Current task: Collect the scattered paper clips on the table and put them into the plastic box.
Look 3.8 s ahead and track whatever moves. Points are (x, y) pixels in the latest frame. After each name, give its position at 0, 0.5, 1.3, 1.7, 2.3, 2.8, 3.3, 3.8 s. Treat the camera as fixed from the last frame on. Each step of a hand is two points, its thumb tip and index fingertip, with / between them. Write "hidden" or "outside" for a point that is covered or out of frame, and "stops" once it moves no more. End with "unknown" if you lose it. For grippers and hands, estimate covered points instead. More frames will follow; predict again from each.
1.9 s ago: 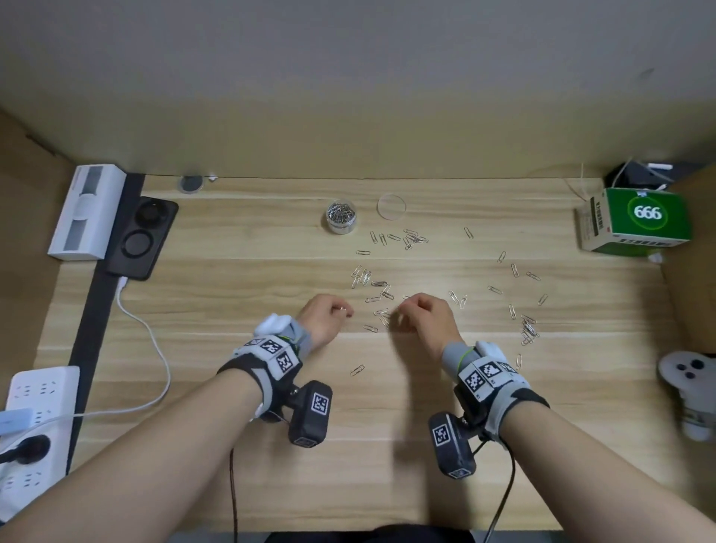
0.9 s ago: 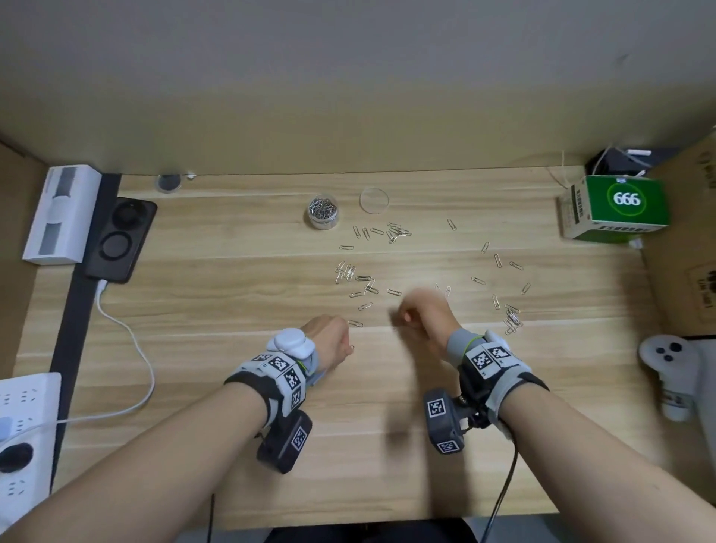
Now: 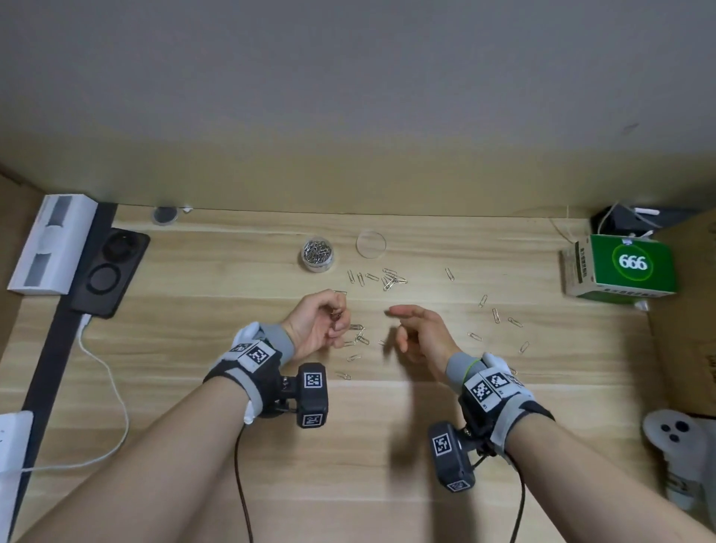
left hand: (342, 306)/(338, 311) (329, 288)/(327, 298) (345, 308)/(317, 293) (339, 312)/(325, 313) (305, 301)/(309, 319) (288, 232)/(299, 236) (293, 227)/(300, 230) (300, 234)/(315, 239)
right hand: (405, 323)/(390, 317) (385, 282)/(407, 270) (390, 272)/(395, 285) (395, 299)/(393, 304) (379, 299)/(374, 315) (339, 235)/(331, 240) (344, 235)/(331, 238) (384, 267)/(375, 268)

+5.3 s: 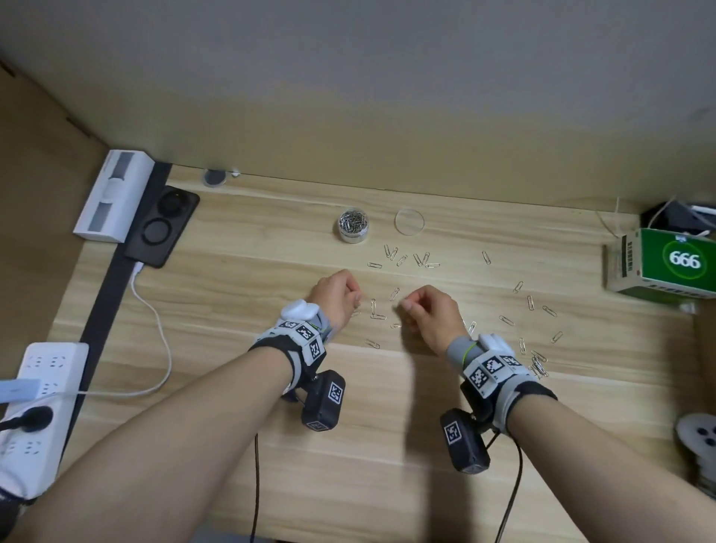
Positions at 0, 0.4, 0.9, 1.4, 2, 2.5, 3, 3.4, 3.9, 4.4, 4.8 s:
left hand: (354, 297)/(358, 297) (352, 299)/(368, 302) (385, 311)/(371, 297) (372, 303)/(370, 301) (365, 303)/(357, 303) (359, 315)/(354, 324) (340, 272)/(335, 273) (333, 250)/(336, 250) (317, 248)/(320, 241) (339, 220)/(344, 211) (324, 197)/(337, 200)
right hand: (405, 303)/(407, 306) (427, 310)/(415, 315) (396, 326)/(404, 326) (442, 304)/(449, 316) (428, 317)/(435, 328) (421, 338)/(420, 344) (420, 308)/(419, 313) (406, 269)/(397, 269) (383, 259)/(379, 251) (380, 232)/(374, 223) (379, 217)/(375, 217)

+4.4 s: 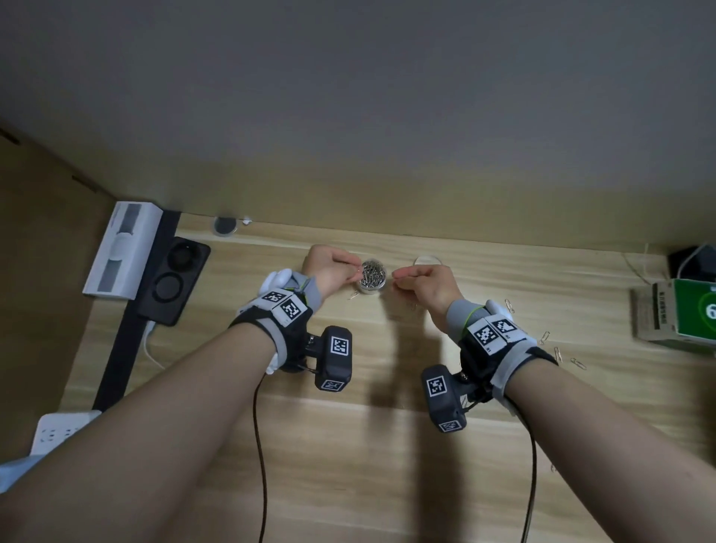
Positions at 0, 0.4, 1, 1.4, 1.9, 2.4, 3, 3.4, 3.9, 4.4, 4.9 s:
left hand: (357, 277)/(362, 269) (341, 255)/(355, 258) (333, 290)/(343, 288) (361, 300)/(356, 300) (381, 314)/(379, 314) (403, 319)/(396, 319) (398, 318)/(401, 307) (400, 317)/(411, 322) (418, 299)/(397, 294) (406, 315)/(401, 316) (386, 325)/(402, 326)
right hand: (399, 288)/(394, 281) (399, 274)/(395, 274) (398, 264)/(388, 264) (423, 304)/(427, 301) (426, 315)/(429, 310) (462, 327)/(462, 330) (433, 313)/(438, 315) (460, 317)/(461, 312) (499, 325)/(500, 339) (452, 327)/(461, 324) (465, 337)/(461, 346)

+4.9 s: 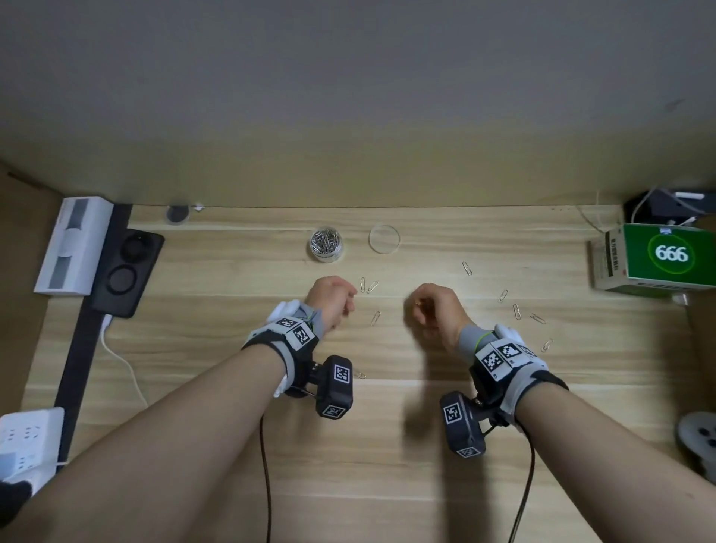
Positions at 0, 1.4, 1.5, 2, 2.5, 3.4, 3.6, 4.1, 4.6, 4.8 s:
left hand: (342, 295)/(357, 295) (347, 299)/(352, 293) (344, 301)/(352, 300) (360, 295)/(347, 284) (364, 294)/(358, 301) (373, 305)/(377, 302) (357, 304)/(374, 304) (368, 304)/(361, 318) (378, 327)/(358, 322) (378, 328)/(370, 330)
right hand: (419, 300)/(416, 309) (455, 291)/(465, 303) (456, 290)/(465, 308) (415, 314)/(422, 314) (442, 304)/(441, 318) (457, 332)/(466, 304) (458, 316)/(454, 309) (422, 343)/(432, 327) (432, 322)/(435, 334) (447, 324)/(453, 334)

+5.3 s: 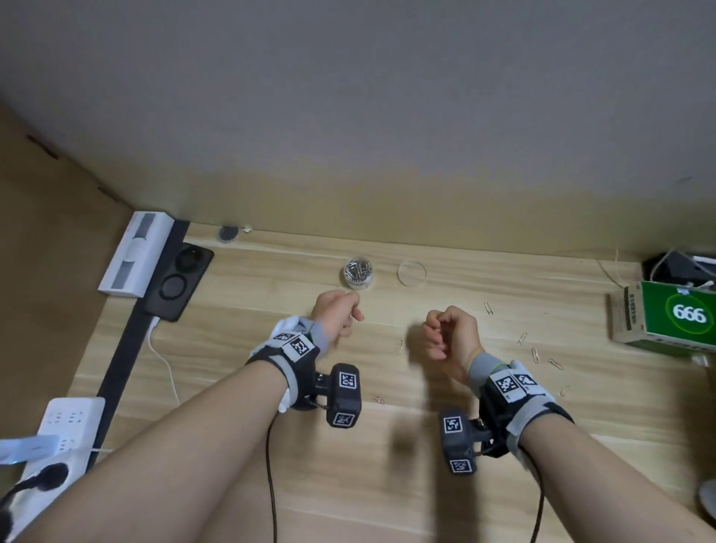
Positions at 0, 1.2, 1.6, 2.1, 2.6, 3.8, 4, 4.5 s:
silver paper clip: (488, 308) (488, 308) (488, 308) (488, 308) (488, 308) (462, 323) (455, 332) (462, 337)
left hand: (356, 305)/(356, 306) (305, 259)/(315, 259) (311, 268)/(317, 269) (358, 316)/(359, 300) (365, 316)/(365, 320) (376, 329)/(375, 327) (391, 327)/(380, 321) (392, 325)/(394, 328)
right hand: (438, 324)/(441, 328) (377, 245)/(364, 254) (390, 253)/(377, 255) (427, 324)/(425, 315) (408, 326)/(413, 331) (465, 322)/(471, 327) (458, 332)/(466, 338) (464, 340)/(470, 347)

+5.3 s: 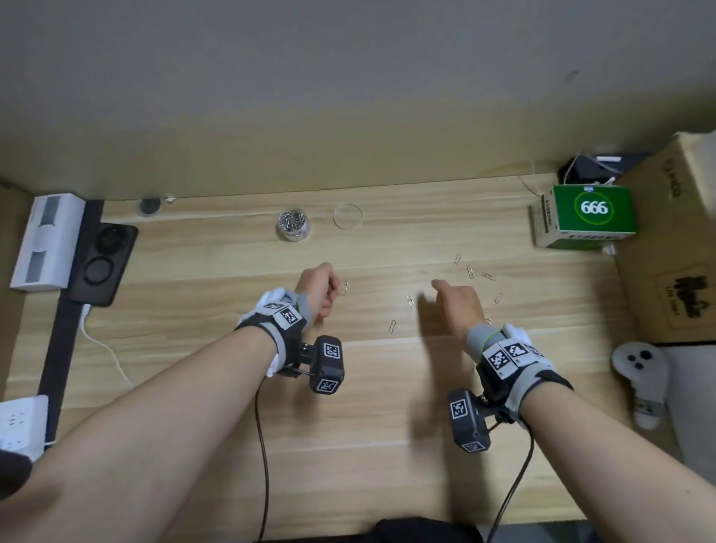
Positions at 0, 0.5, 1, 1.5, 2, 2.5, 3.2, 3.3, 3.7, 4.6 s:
left hand: (331, 280)/(335, 286) (352, 288)/(347, 289) (357, 305)/(359, 305) (378, 304)/(373, 312) (324, 332)/(327, 326) (336, 334)/(331, 335) (287, 241)/(285, 245) (286, 220)/(283, 221) (274, 203)/(277, 210) (248, 199)/(267, 202)
right hand: (435, 283)/(444, 304) (413, 310)/(414, 313) (434, 313)/(431, 316) (403, 302)/(415, 301) (416, 301)/(420, 311) (395, 322)/(411, 320) (354, 273)/(355, 282) (336, 254)/(334, 262) (298, 210)/(300, 213) (319, 207)/(313, 211)

